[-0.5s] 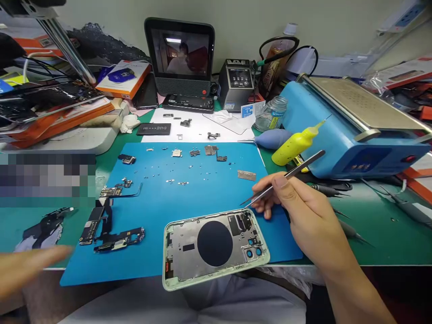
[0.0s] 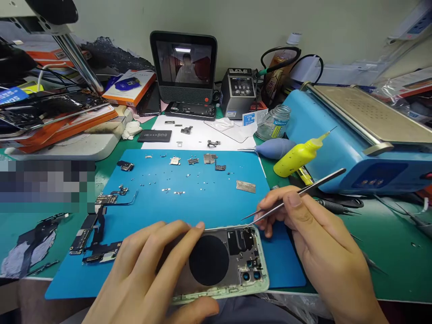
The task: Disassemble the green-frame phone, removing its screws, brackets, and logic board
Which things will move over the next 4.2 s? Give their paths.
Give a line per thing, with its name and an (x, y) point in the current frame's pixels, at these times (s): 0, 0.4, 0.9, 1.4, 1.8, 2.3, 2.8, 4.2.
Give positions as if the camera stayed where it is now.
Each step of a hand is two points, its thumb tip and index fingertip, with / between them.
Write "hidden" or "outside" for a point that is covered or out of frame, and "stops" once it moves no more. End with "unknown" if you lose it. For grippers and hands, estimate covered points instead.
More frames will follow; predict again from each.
metal tweezers: (297, 195) (313, 198) (314, 197) (320, 201) (304, 212) (297, 222) (299, 223) (328, 215)
green phone frame: (209, 263) (214, 262) (221, 260) (229, 261) (228, 258) (238, 261) (216, 265) (224, 262)
right hand: (285, 187)/(258, 207) (311, 187)/(279, 209) (296, 189)/(272, 203) (290, 194)/(268, 211) (264, 214)/(251, 230) (261, 222)/(251, 236) (261, 220)/(251, 233) (286, 213)/(263, 217)

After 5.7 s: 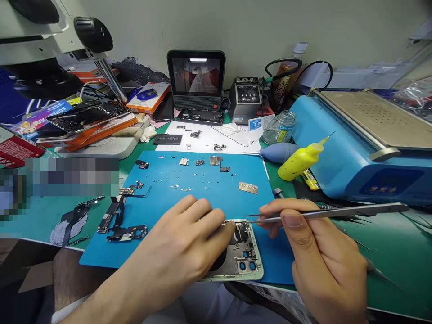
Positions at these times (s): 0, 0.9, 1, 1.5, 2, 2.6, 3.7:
metal tweezers: (323, 213) (322, 210) (332, 215) (288, 214) (282, 199) (280, 178) (263, 205)
green phone frame: (223, 253) (211, 250) stops
left hand: (227, 234)/(233, 228) (196, 203)/(198, 212) (191, 203)/(196, 210) (186, 206)/(197, 209) (184, 205)/(193, 208) (177, 205)/(196, 201) (184, 201)/(189, 209)
right hand: (280, 210)/(261, 212) (284, 205)/(263, 209) (282, 204)/(263, 202) (266, 201)/(259, 188) (294, 204)/(271, 189) (273, 197)/(269, 195) (254, 203)/(247, 190)

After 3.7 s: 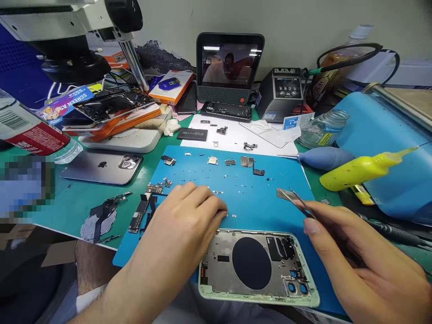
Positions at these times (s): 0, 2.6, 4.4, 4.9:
metal tweezers: (321, 225) (306, 298) hidden hidden
green phone frame: (255, 266) (278, 279) (258, 265) (258, 265)
small antenna flex assembly: (281, 248) (279, 252) (189, 205) (187, 208)
left hand: (220, 208)/(224, 217) (278, 262)/(279, 261) (160, 206)/(177, 207) (151, 228)/(163, 223)
right hand: (308, 221)/(295, 203) outside unknown

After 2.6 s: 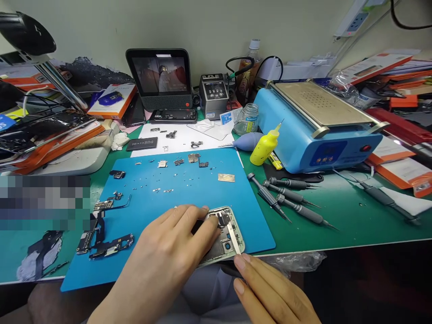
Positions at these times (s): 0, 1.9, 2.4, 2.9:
metal tweezers: (236, 245) hidden hidden (300, 230)
green phone frame: (215, 239) (201, 235) stops
small antenna flex assembly: (222, 221) (141, 206) stops
left hand: (211, 226)/(215, 226) (100, 214)/(122, 210) (99, 238)/(114, 230) (104, 248)/(123, 232)

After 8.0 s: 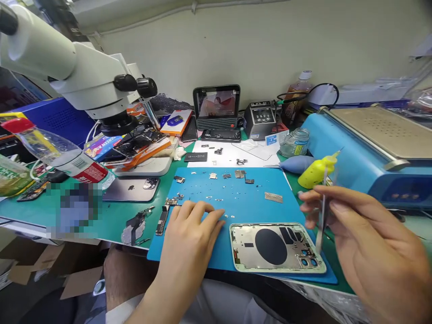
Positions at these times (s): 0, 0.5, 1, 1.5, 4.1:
metal tweezers: (323, 214) (300, 194) (272, 218) (258, 202) hidden
right hand: (333, 204)/(314, 191) (266, 193)/(256, 203) (244, 223)/(233, 219) (243, 205)/(236, 217) unknown

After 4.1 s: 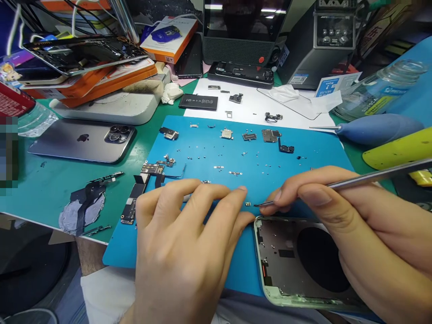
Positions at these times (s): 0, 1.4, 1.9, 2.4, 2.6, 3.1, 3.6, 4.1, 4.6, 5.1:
tiny metal bracket: (248, 204) hidden (279, 202) (295, 202) (298, 207) (305, 211) (318, 222) hidden hidden hidden
left hand: (246, 200)/(246, 193) (246, 201)/(244, 204) (257, 202)/(280, 215) (293, 198)/(299, 215) (304, 200)/(303, 215) (303, 199)/(314, 231) unknown

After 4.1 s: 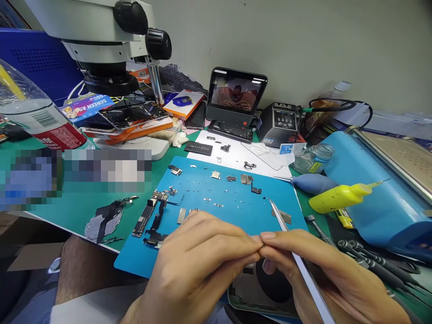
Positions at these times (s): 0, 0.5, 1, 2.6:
metal tweezers: (300, 265) (298, 275) (309, 299) outside
left hand: (255, 251)/(266, 255) (263, 262)/(258, 263) (270, 298)/(253, 291) outside
right hand: (265, 235)/(262, 242) (266, 257)/(264, 270) (245, 285)/(265, 286) outside/(256, 304)

